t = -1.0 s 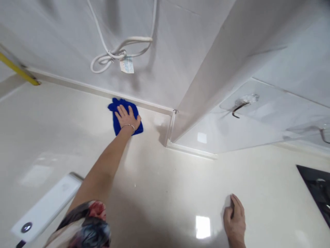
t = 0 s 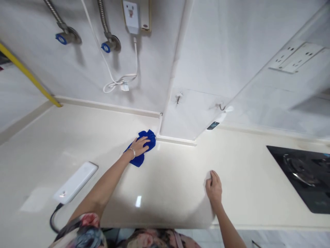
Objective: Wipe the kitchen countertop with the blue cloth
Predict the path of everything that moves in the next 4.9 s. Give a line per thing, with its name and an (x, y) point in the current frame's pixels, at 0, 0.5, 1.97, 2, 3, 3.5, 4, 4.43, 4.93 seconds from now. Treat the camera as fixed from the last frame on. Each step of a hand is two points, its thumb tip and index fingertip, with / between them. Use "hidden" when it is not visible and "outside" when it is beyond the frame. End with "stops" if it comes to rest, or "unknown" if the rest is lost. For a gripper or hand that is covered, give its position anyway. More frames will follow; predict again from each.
blue cloth: (141, 147) (142, 144) (143, 138) (142, 138) (142, 148) (144, 132) (147, 124) (147, 123) (142, 134)
left hand: (147, 146)/(149, 140) (152, 140)/(152, 133) (153, 135)/(156, 133) (153, 136)/(156, 135) (154, 147)/(149, 139) (154, 131)/(153, 125) (157, 121)/(158, 118) (155, 119)/(160, 120) (151, 134)/(152, 132)

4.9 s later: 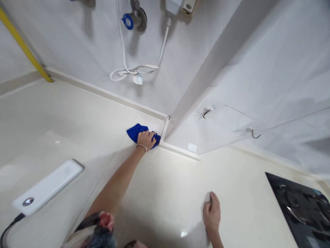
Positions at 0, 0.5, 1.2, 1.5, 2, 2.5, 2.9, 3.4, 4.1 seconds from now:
blue cloth: (143, 136) (154, 136) (155, 131) (156, 129) (156, 129) (151, 146) (154, 135) (157, 126) (151, 143)
left hand: (153, 138)/(154, 135) (159, 128)/(160, 125) unknown

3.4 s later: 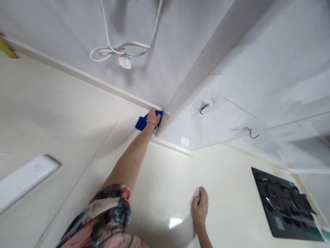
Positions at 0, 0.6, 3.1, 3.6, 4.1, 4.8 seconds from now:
blue cloth: (149, 120) (142, 138) (156, 158) (155, 160) (153, 162) (172, 158)
left hand: (158, 115)/(158, 112) (151, 140)/(153, 135) (161, 146)/(158, 139) unknown

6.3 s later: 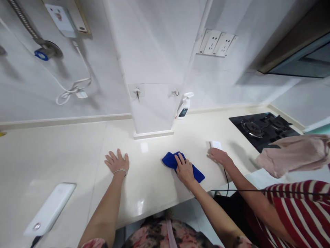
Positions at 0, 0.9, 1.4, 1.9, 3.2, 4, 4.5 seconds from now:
blue cloth: (183, 167) (160, 151) (180, 156) (163, 153) (172, 162) (169, 158) (170, 173)
right hand: (179, 166)/(176, 156) (149, 151)/(149, 145) (173, 150)/(172, 144) (155, 154)/(153, 146) (168, 149)/(166, 142) (164, 147)/(162, 141) (163, 161)/(159, 153)

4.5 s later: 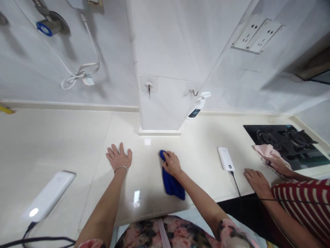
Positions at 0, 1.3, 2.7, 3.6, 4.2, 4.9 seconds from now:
blue cloth: (172, 176) (164, 159) (177, 167) (177, 159) (173, 156) (141, 161)
right hand: (166, 162)/(163, 153) (162, 145)/(160, 137) (177, 171)/(173, 168) (186, 142)/(186, 137) (171, 146)/(174, 136) (131, 153)/(134, 141)

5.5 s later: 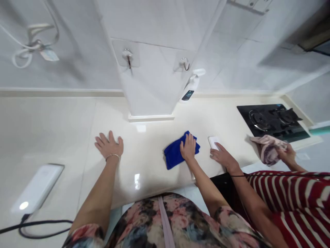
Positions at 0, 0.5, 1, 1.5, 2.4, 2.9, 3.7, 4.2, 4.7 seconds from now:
blue cloth: (181, 151) (174, 150) (139, 148) (162, 126) (141, 131) (144, 133) (155, 143) (109, 146) (108, 144)
left hand: (120, 138)/(110, 132) (119, 138)/(110, 133) (118, 139)/(109, 133) (118, 139)/(108, 133) (118, 139)/(108, 133) (117, 139)/(108, 133) (143, 147)/(140, 142) (99, 130)/(97, 122) (122, 142)/(116, 133)
right hand: (183, 142)/(187, 134) (173, 141)/(179, 132) (137, 138)/(137, 130) (167, 120)/(168, 115) (130, 136)/(127, 135) (154, 122)/(159, 113) (185, 155)/(187, 147) stops

